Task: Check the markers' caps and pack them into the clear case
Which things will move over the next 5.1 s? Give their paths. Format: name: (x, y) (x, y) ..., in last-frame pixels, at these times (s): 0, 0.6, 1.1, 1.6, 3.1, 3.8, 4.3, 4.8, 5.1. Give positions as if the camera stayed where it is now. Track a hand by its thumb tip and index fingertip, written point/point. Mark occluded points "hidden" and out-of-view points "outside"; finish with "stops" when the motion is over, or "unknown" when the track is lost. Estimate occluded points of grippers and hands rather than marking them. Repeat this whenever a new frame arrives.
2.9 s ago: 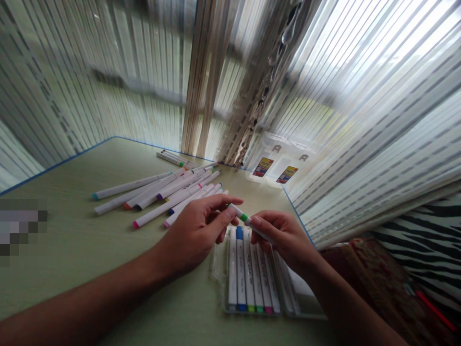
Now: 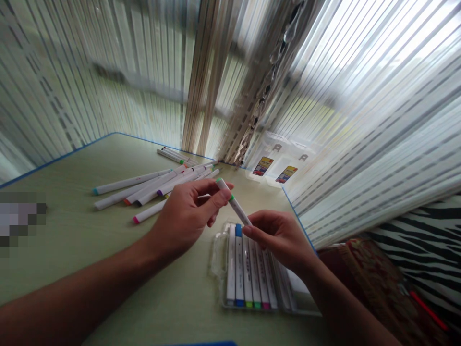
white marker with green band: (238, 210) (258, 242) (257, 244) (235, 224) (247, 249) (305, 236) (328, 262) (327, 275) (315, 273)
left hand: (236, 194)/(235, 193) (263, 252)/(271, 241) (265, 254)/(271, 242) (235, 194)/(229, 199) (252, 206)/(245, 202) (261, 263)/(271, 254) (326, 327)/(323, 324) outside/(328, 342) (329, 339)/(330, 329)
right hand: (241, 233)/(241, 232) (241, 239)/(240, 237) (242, 240)/(240, 235) (246, 251)/(231, 224) (249, 248)/(250, 230) (301, 226)/(291, 181) (325, 244)/(317, 223) (325, 251)/(317, 233) (302, 251)/(297, 233)

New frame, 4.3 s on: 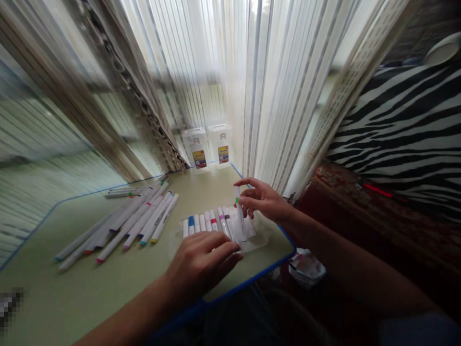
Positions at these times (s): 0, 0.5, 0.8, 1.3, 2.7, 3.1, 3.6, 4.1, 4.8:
white marker with green band: (240, 212) (249, 220) (237, 225) (237, 226) (235, 227) (234, 227) (232, 232) stops
white marker with green band: (119, 195) (119, 195) (119, 195) (119, 195) (119, 195) (119, 195) (119, 195) (119, 195) (104, 203)
left hand: (238, 255)/(238, 254) (248, 265)/(252, 261) (243, 260)/(252, 253) (243, 256)/(249, 249) (246, 259)/(247, 259) (251, 263)/(248, 272) (215, 229)/(218, 226) (114, 200)/(113, 192) (106, 205)/(107, 197)
right hand: (237, 202)/(235, 188) (246, 204)/(244, 193) (233, 213)/(232, 201) (233, 218)/(231, 210) (232, 221)/(231, 211) (232, 219)/(232, 208) (206, 214)/(210, 210) (169, 211)/(175, 209) (190, 200)/(194, 199)

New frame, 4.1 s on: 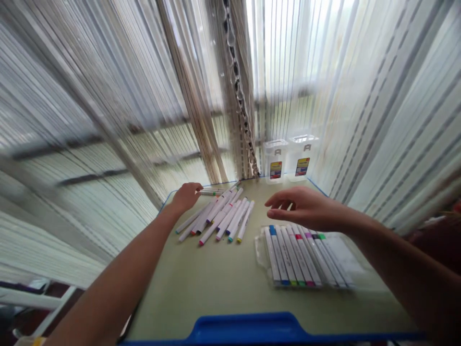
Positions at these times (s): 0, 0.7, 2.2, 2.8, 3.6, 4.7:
white marker with green band: (207, 194) (199, 196) (263, 204) (261, 205) (262, 205) (276, 204)
left hand: (206, 194)/(205, 188) (201, 197)/(201, 191) (243, 202)/(250, 202) (246, 205)/(250, 204) (251, 207)/(253, 204) (259, 215)/(268, 204)
right hand: (267, 214)/(265, 213) (279, 208)/(277, 207) (274, 208)/(269, 209) (274, 208)/(270, 202) (275, 203)/(273, 200) (284, 192)/(284, 190)

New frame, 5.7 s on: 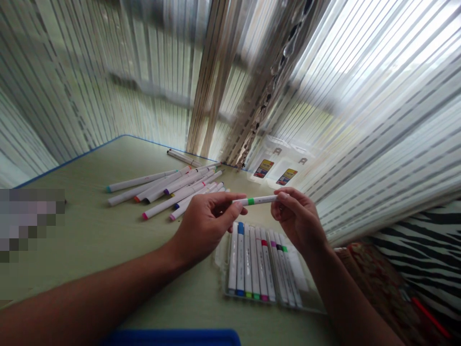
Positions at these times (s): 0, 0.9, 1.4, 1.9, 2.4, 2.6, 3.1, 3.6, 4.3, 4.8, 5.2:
white marker with green band: (260, 200) (260, 219) (253, 215) (245, 206) (241, 199) (242, 198) (255, 196) (258, 206) (261, 217) (254, 207) (252, 199)
left hand: (246, 205)/(249, 199) (251, 217)/(252, 216) (243, 207)/(245, 209) (232, 194)/(233, 196) (226, 188)/(228, 190) (225, 189)/(229, 190) (239, 198)/(244, 194) (247, 207)/(247, 203) (252, 220)/(252, 218) (243, 201)/(245, 205) (237, 193)/(240, 197)
right hand: (279, 194)/(277, 195) (249, 224)/(250, 220) (249, 222)/(248, 218) (254, 215)/(248, 209) (261, 208)/(254, 200) (266, 203)/(258, 198) (274, 193)/(268, 195) (259, 210)/(262, 206) (250, 222)/(255, 219) (259, 210)/(257, 207) (272, 201)/(264, 198)

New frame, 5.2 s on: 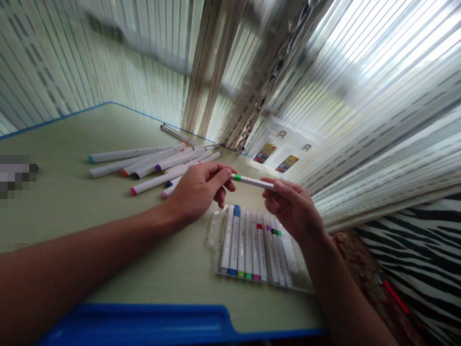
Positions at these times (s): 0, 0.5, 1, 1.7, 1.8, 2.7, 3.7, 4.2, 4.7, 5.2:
white marker with green band: (251, 181) (252, 179) (258, 180) (257, 182) (255, 182) (257, 199) (250, 189) (247, 185) (247, 183) (253, 180)
left hand: (236, 173)/(238, 178) (233, 171)/(238, 176) (240, 180)/(247, 179) (240, 182)/(245, 180) (241, 182)/(243, 180) (247, 201)/(243, 200) (234, 177)/(239, 182) (225, 172)/(232, 175) (224, 171)/(231, 175) (229, 175)/(239, 176)
right hand: (272, 183)/(263, 181) (282, 177)/(270, 175) (283, 174)/(276, 176) (277, 178)/(272, 179) (273, 181)/(269, 182) (248, 203)/(252, 199) (258, 195)/(253, 189) (268, 194)/(258, 185) (274, 195)/(263, 182) (279, 182)/(267, 178)

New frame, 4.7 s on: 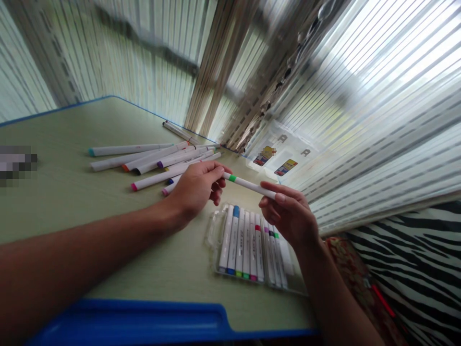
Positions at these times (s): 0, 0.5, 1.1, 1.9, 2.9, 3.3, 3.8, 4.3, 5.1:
white marker with green band: (248, 185) (254, 182) (257, 184) (254, 192) (254, 200) (253, 194) (252, 186) stops
left hand: (226, 172)/(232, 176) (231, 175)/(241, 177) (239, 181)/(244, 182) (244, 189)/(242, 189) (248, 195)/(243, 195) (240, 182)/(239, 189) (232, 173)/(236, 181) (230, 176)/(241, 177) (239, 180)/(242, 182)
right hand: (274, 197)/(264, 184) (279, 185)/(268, 181) (278, 184)/(268, 182) (257, 195)/(255, 190) (253, 199)/(250, 198) (262, 192)/(254, 192) (272, 189)/(263, 187) (278, 183)/(268, 182) (276, 184)/(268, 185)

